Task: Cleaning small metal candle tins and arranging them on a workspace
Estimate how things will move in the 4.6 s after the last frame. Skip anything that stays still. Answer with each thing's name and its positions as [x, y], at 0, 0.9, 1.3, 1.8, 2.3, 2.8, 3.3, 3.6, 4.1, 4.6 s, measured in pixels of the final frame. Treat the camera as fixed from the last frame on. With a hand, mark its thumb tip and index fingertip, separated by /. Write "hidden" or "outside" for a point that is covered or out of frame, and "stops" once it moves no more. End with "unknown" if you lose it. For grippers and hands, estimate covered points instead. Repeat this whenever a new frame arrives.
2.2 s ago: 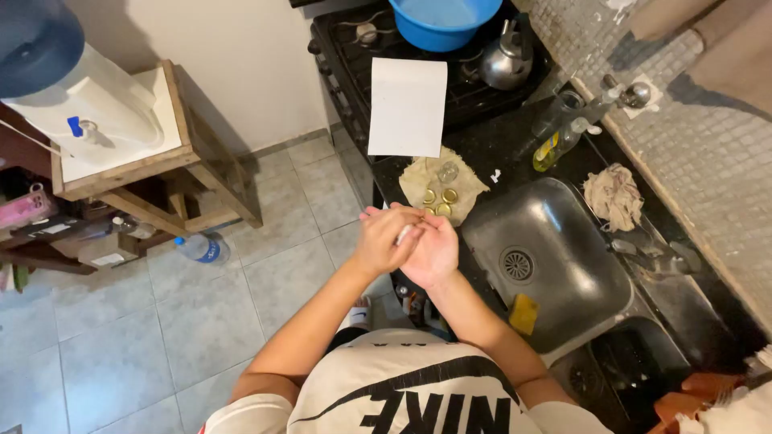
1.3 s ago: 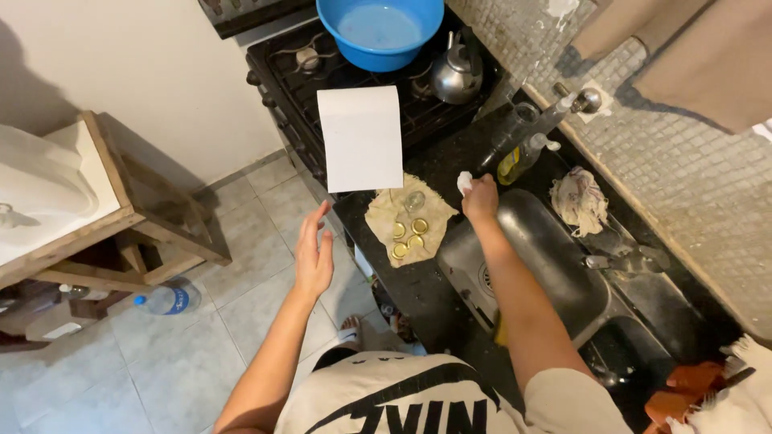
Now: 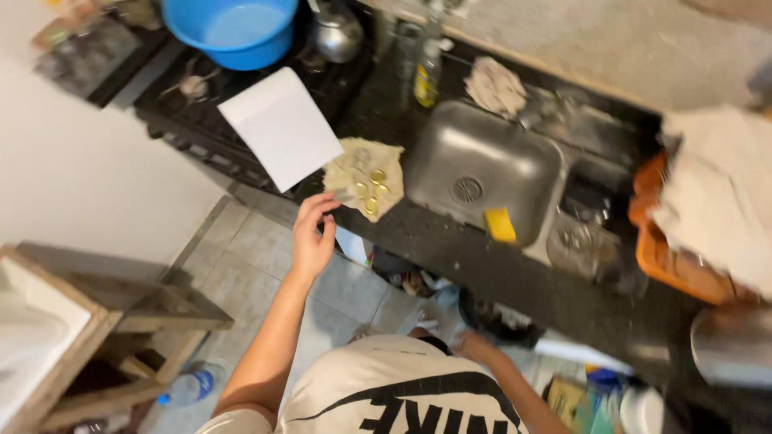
paper towel roll: [261, 102] [270, 100] [252, 80] [212, 45] [183, 40] [150, 3] [135, 42] [220, 69] [274, 92] [274, 92]
white paper towel sheet: hidden hidden hidden hidden hidden hidden [282, 101] outside outside [285, 199]
left hand: [328, 215]/[338, 204] [233, 118]/[220, 118] [196, 84]/[224, 99] [170, 77]/[160, 63] [124, 75]/[117, 67] [158, 61]/[98, 36] [94, 89]/[58, 79] [193, 97]/[169, 87] [264, 123]/[239, 117] [275, 216]/[268, 212]
right hand: [446, 347]/[454, 339] [301, 79]/[310, 85] [294, 65]/[292, 49] [273, 70]/[288, 76] [267, 67]/[303, 70] [272, 44]/[264, 30] [313, 83]/[346, 71] outside outside [326, 229]/[312, 220]

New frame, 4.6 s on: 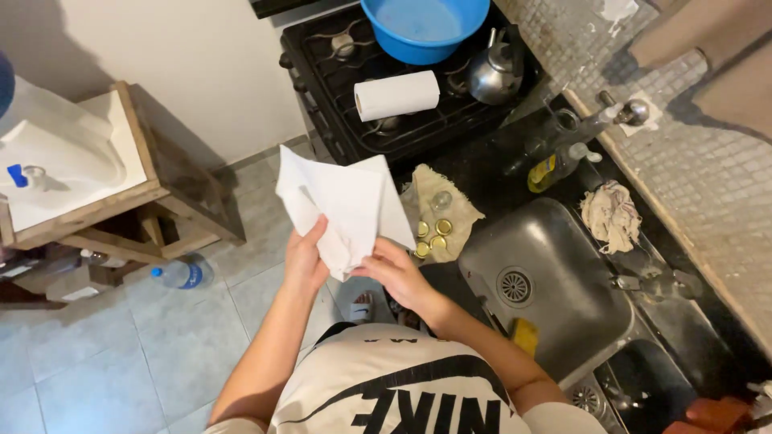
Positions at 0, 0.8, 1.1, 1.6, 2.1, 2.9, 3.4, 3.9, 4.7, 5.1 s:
white paper towel sheet: [343, 207] [289, 233] [295, 231] [308, 230] [308, 259] outside outside outside outside outside
small clear glass jar: [442, 200] [451, 202] [452, 200] [449, 191] [302, 270] outside outside outside outside outside
left hand: [325, 216]/[322, 206] [288, 247]/[278, 235] [294, 243]/[285, 231] [304, 242]/[295, 227] [282, 270]/[292, 250] outside/[219, 409] outside outside outside outside
right hand: [359, 259]/[353, 242] [436, 210]/[451, 195] [439, 211]/[452, 189] [439, 201]/[452, 183] [348, 286]/[344, 239] outside outside outside outside outside

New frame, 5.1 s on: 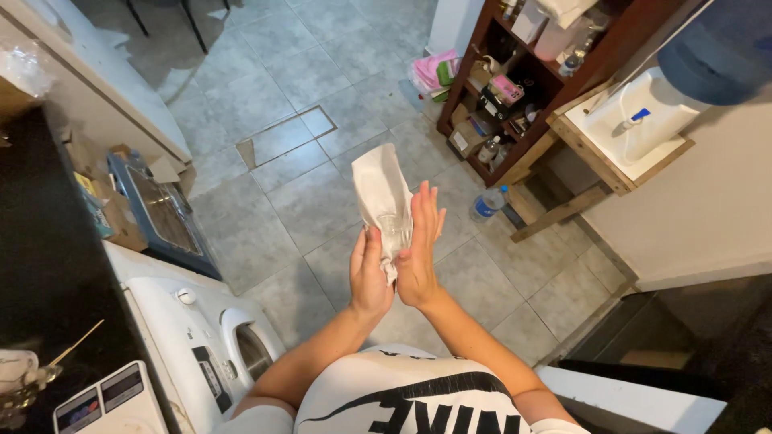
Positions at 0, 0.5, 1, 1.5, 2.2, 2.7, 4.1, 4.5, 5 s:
white paper towel sheet: [382, 199] [315, 225] [311, 241] [333, 240] [350, 226] [340, 217] [364, 205] [359, 199] [362, 206]
small clear glass jar: [392, 230] [322, 242] [314, 229] [332, 237] [352, 214] [326, 224] [348, 202] [348, 199] [343, 196]
left hand: [374, 226]/[384, 209] [300, 224]/[316, 230] [292, 225]/[299, 211] [304, 220]/[313, 208] [330, 212]/[344, 216] [328, 225]/[313, 205] [345, 201]/[342, 192] [341, 195]/[342, 194] [349, 213]/[340, 179]
right hand: [403, 256]/[417, 194] [312, 271]/[320, 217] [305, 262]/[296, 230] [327, 272]/[324, 207] [349, 242]/[355, 193] [329, 249]/[332, 193] [366, 208]/[365, 201] [367, 210]/[363, 193] [366, 213]/[354, 205]

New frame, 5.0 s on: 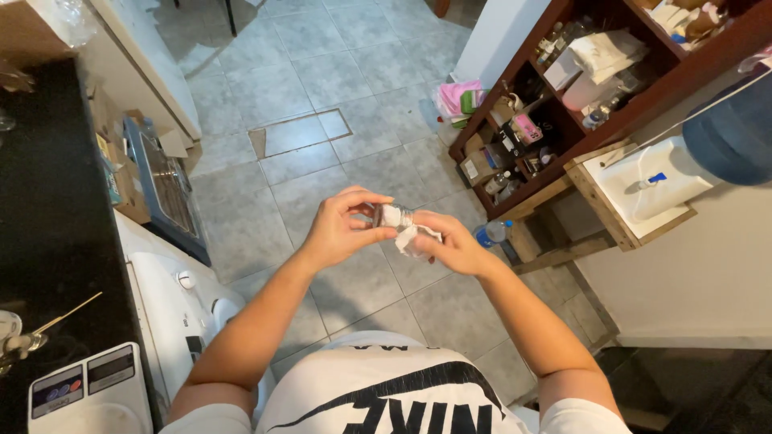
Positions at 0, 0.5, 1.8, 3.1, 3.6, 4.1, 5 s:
white paper towel sheet: [408, 230] [394, 226] [382, 237] [429, 221] [395, 213] [339, 210] [150, 68]
small clear glass jar: [391, 217] [388, 226] [379, 238] [354, 214] [360, 219] [289, 201] [136, 100]
left hand: [395, 235]/[390, 199] [385, 210]/[395, 230] [383, 247]/[388, 220] [366, 231]/[367, 199] [380, 231]/[369, 197] [315, 209]/[295, 176] [154, 109]/[117, 94]
right hand: [411, 238]/[399, 227] [416, 235]/[405, 228] [402, 252]/[396, 247] [450, 215]/[440, 216] [401, 201]/[396, 199] [327, 192]/[328, 205] [179, 72]/[170, 76]

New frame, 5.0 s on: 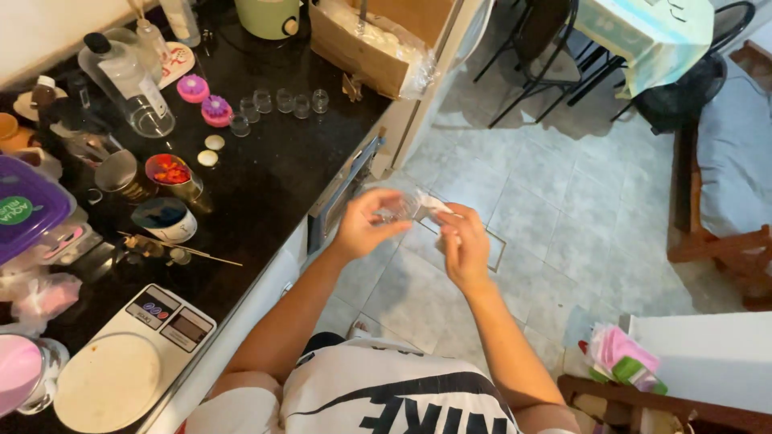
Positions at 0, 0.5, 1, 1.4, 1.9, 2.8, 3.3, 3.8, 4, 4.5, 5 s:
white paper towel sheet: [435, 206] [502, 362] outside outside outside outside outside outside outside [461, 406] [405, 236]
small clear glass jar: [403, 206] [283, 134] hidden hidden hidden hidden hidden hidden hidden [290, 136] [290, 136]
beige cloth: hidden hidden outside outside outside outside outside outside outside [448, 398] [384, 235]
left hand: [406, 222]/[397, 191] [297, 136]/[280, 125] [409, 271]/[403, 247] outside outside outside outside outside outside [448, 398]/[452, 365] [392, 239]/[379, 217]
right hand: [451, 229]/[441, 219] [529, 374]/[512, 360] outside outside outside outside outside outside outside [452, 373]/[463, 377] [384, 225]/[392, 219]

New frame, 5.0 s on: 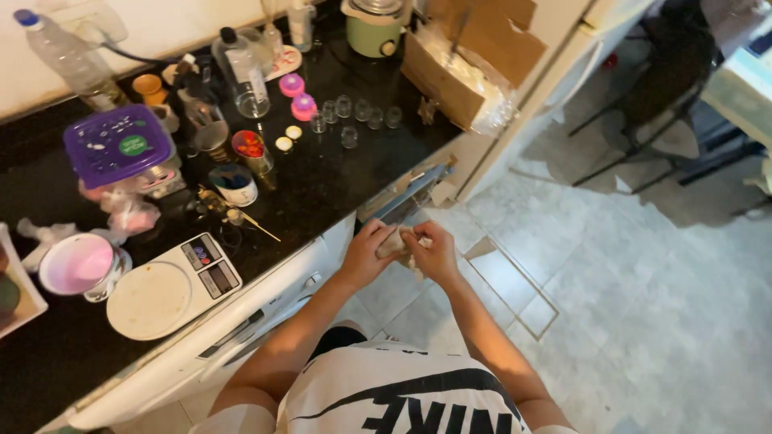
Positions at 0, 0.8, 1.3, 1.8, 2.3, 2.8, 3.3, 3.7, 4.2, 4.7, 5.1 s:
white paper towel sheet: [419, 253] [339, 157] [357, 157] [375, 157] [347, 171] [337, 180] [349, 154] [349, 154] [300, 176] [294, 175] [306, 112]
beige cloth: [394, 242] [322, 161] [326, 178] [331, 170] stops
gold metal lid: [317, 167] [317, 167] [317, 167] [317, 167] [317, 167] [317, 167] [317, 167] [308, 177] [303, 182] [297, 187] [299, 180]
gold metal lid: outside outside outside [338, 184] [335, 185] stops
left hand: [404, 251]/[399, 227] [327, 170]/[316, 156] [353, 189]/[345, 180] [351, 185]/[342, 186] [349, 183]/[314, 185] [347, 185]/[307, 193] [343, 180]/[314, 180] [304, 173]/[300, 179] [310, 188]/[295, 187] [305, 190]/[290, 189] [313, 180]/[290, 174]
right hand: [401, 235]/[411, 233] [326, 155]/[312, 143] [353, 176]/[353, 176] [376, 157]/[357, 151] [344, 178]/[340, 171] [332, 187]/[336, 180] [341, 160]/[345, 155] [339, 158]/[342, 151] [298, 186]/[299, 177] [289, 186]/[295, 176] [300, 120]/[310, 113]

